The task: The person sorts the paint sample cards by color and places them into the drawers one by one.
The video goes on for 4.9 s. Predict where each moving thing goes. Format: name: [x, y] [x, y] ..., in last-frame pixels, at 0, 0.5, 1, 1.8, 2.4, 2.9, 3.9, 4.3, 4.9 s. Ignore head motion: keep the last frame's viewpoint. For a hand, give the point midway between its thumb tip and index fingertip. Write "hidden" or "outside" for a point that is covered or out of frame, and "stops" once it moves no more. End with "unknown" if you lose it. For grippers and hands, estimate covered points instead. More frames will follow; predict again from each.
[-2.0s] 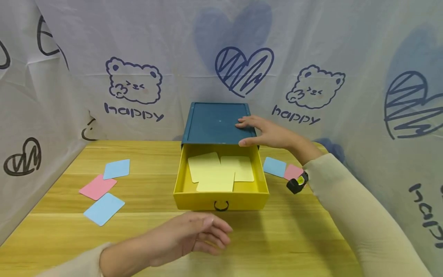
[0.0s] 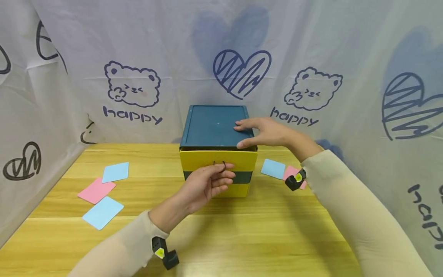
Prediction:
dark teal drawer with loop handle: [218, 178] [218, 178] [218, 178] [218, 173] [218, 193] [218, 209] [218, 217] stops
left hand: [227, 165] [227, 158] [227, 172] [222, 176] [222, 196] [223, 212] [217, 223] [193, 220] [140, 204]

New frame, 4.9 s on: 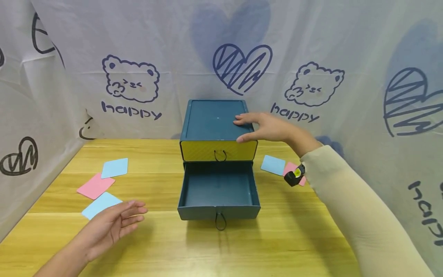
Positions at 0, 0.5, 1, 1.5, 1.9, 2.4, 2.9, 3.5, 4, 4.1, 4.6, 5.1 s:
light blue paint card: [102, 207] [102, 207] [105, 206] [106, 207] [105, 209] [108, 204] [130, 180] [183, 177] [213, 181] [218, 183] [228, 189] [228, 189]
left hand: [141, 200] [118, 193] [115, 199] [114, 199] [114, 200] [116, 198] [140, 179] [189, 178] [217, 181] [221, 184] [228, 184] [196, 178]

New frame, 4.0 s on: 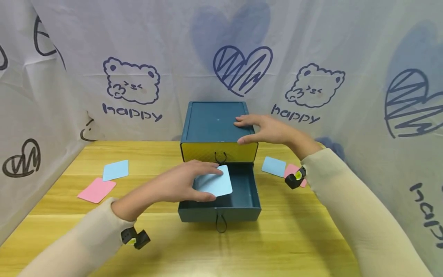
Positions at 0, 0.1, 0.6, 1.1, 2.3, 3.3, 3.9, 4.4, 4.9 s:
light blue paint card: [213, 182] [218, 185] [229, 190] stops
light blue paint card: [116, 170] [116, 170] [116, 170] [116, 170] [117, 169] [117, 171] [117, 165] [128, 158] [162, 172]
left hand: [218, 183] [222, 185] [229, 185] [197, 179] [131, 167] [121, 169] [121, 163] [133, 158] [165, 171]

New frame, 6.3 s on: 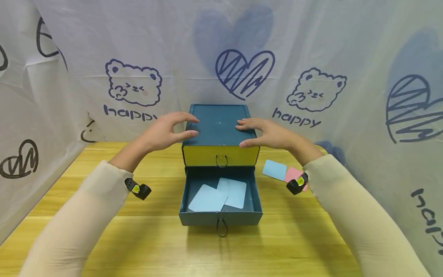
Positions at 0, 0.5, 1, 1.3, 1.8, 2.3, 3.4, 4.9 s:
light blue paint card: [275, 170] [275, 170] [275, 170] [275, 170] [274, 170] [274, 170] [268, 182] [223, 185]

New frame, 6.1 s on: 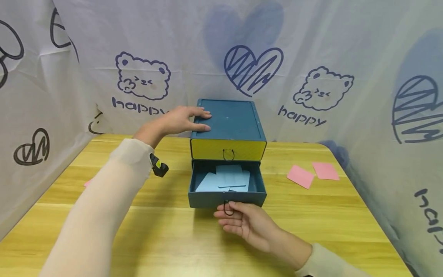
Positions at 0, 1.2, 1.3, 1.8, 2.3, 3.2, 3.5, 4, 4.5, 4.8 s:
dark teal drawer with loop handle: [227, 199] [226, 170] stops
yellow drawer with loop handle: hidden [225, 185] [225, 185] [225, 185] [225, 185] [224, 219] [223, 230] stops
right hand: [222, 202] [226, 172] [228, 176] [223, 185] [220, 190] [219, 227] [220, 239] [233, 239] [265, 197] [278, 178]

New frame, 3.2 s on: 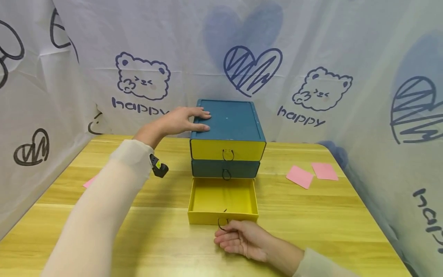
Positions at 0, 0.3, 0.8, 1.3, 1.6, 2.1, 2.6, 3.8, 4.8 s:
yellow drawer with loop handle: [223, 219] [222, 229] stops
pink paint card: [300, 177] [300, 177] [300, 177] [300, 177] [300, 177] [299, 176] [298, 175] [298, 173] [254, 192]
right hand: [218, 226] [219, 238] [232, 237] [264, 195] [277, 177] [290, 170] [288, 171] [290, 170] [254, 187]

